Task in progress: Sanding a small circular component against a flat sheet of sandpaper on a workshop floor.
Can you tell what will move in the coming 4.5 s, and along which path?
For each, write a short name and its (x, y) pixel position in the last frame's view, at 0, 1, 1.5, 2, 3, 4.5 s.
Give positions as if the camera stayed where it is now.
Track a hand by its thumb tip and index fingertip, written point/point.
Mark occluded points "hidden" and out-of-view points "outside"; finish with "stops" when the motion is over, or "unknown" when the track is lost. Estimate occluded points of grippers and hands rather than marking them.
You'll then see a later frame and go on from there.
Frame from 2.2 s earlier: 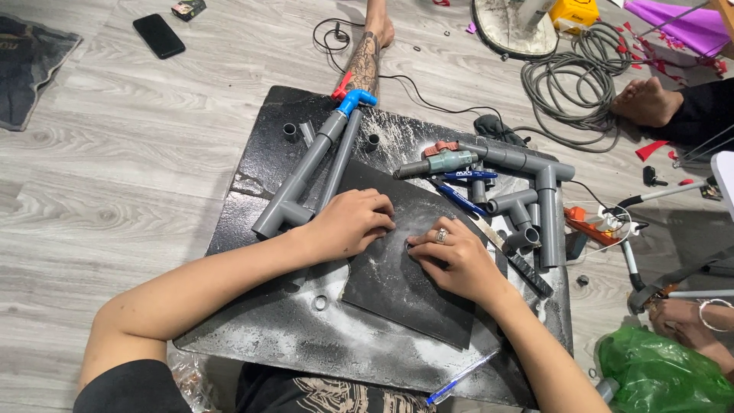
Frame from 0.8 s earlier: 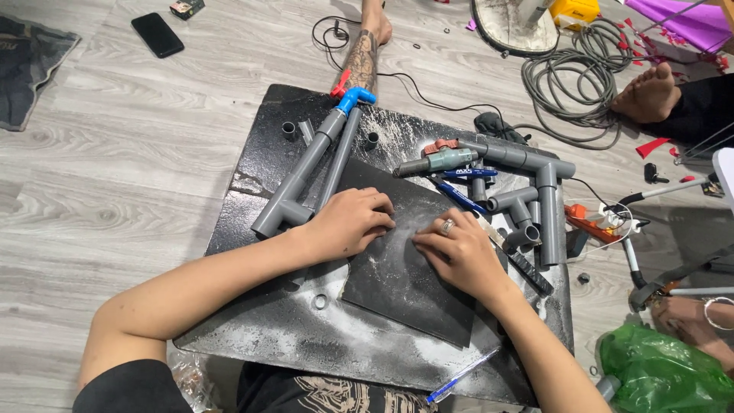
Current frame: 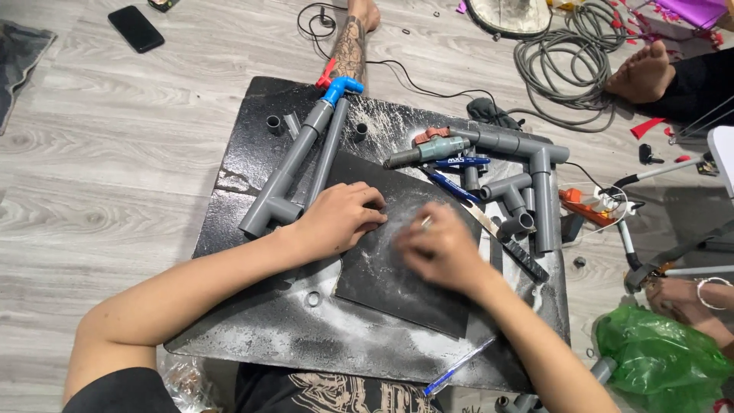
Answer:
right hand: (402, 251)/(401, 249) (414, 237)/(415, 233) (407, 268)/(407, 268) (431, 220)/(429, 216) (435, 217)/(435, 215) (427, 218)/(425, 216)

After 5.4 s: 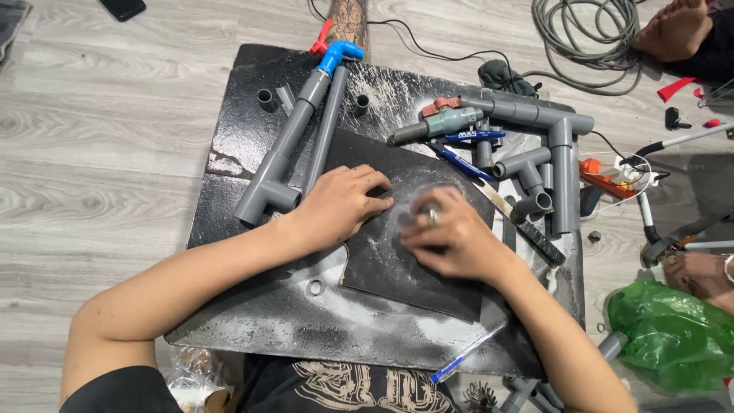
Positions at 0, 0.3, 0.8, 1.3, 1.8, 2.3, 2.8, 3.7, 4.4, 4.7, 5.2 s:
right hand: (410, 246)/(406, 244) (418, 212)/(415, 211) (408, 251)/(404, 252) (441, 203)/(439, 199) (405, 221)/(401, 220) (402, 250)/(397, 251) (447, 202)/(440, 201) (425, 204)/(417, 202) (446, 196)/(437, 191) (451, 215)/(437, 214) (427, 198)/(422, 197)

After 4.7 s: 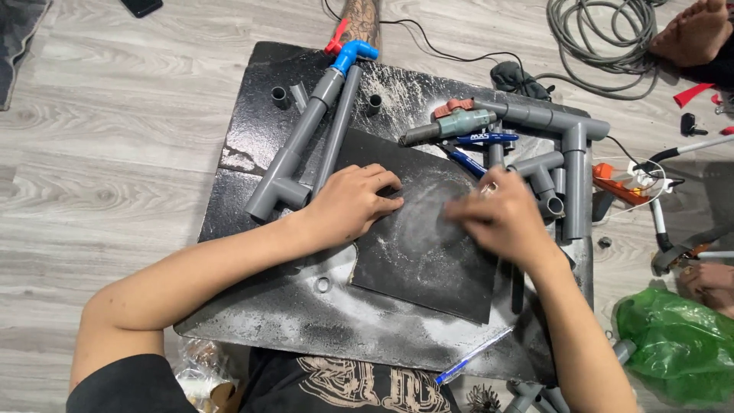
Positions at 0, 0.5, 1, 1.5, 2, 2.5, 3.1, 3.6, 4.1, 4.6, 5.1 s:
small gray plastic ring: hidden hidden hidden (445, 215) (420, 227) (415, 229) (424, 225) (422, 226) (423, 222) (428, 216) (426, 212)
right hand: (463, 217)/(450, 215) (440, 199)/(435, 197) (421, 224)/(412, 224) (448, 224)/(440, 207) (464, 220)/(450, 210) (421, 234)/(411, 225) (442, 227)/(439, 223) (426, 228)/(423, 225) (428, 228)/(423, 220) (447, 228)/(425, 210) (452, 222)/(425, 207)

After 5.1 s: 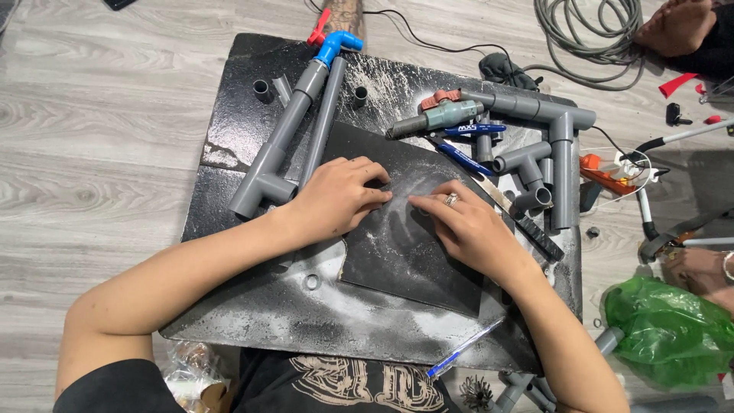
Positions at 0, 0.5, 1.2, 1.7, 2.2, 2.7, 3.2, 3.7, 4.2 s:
small gray plastic ring: (416, 206) (418, 210) (420, 207) (423, 206) (422, 206) (421, 205) (418, 212) (415, 219) (412, 226)
right hand: (442, 216)/(415, 201) (429, 214)/(416, 206) (433, 206)/(420, 209) (440, 205)/(423, 206) (441, 206)/(423, 210) (440, 206)/(422, 209) (432, 212)/(419, 209) (426, 222)/(413, 224) (421, 226)/(415, 225)

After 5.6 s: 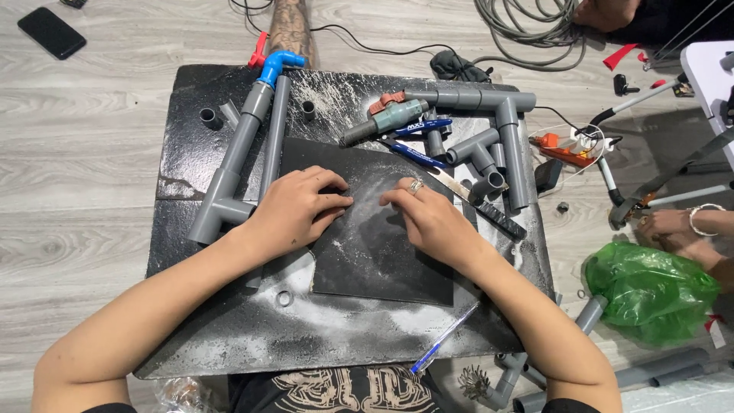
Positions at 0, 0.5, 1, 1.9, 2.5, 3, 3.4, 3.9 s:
small gray plastic ring: (387, 203) (380, 208) (375, 219) (381, 217) (383, 218) (382, 218) hidden hidden
right hand: (403, 202)/(384, 202) (402, 208)/(377, 208) (394, 230)/(374, 224) (384, 222)/(384, 216) (381, 217)/(376, 213) (383, 212)/(387, 219) (395, 209)/(393, 217) (398, 196)/(392, 201)

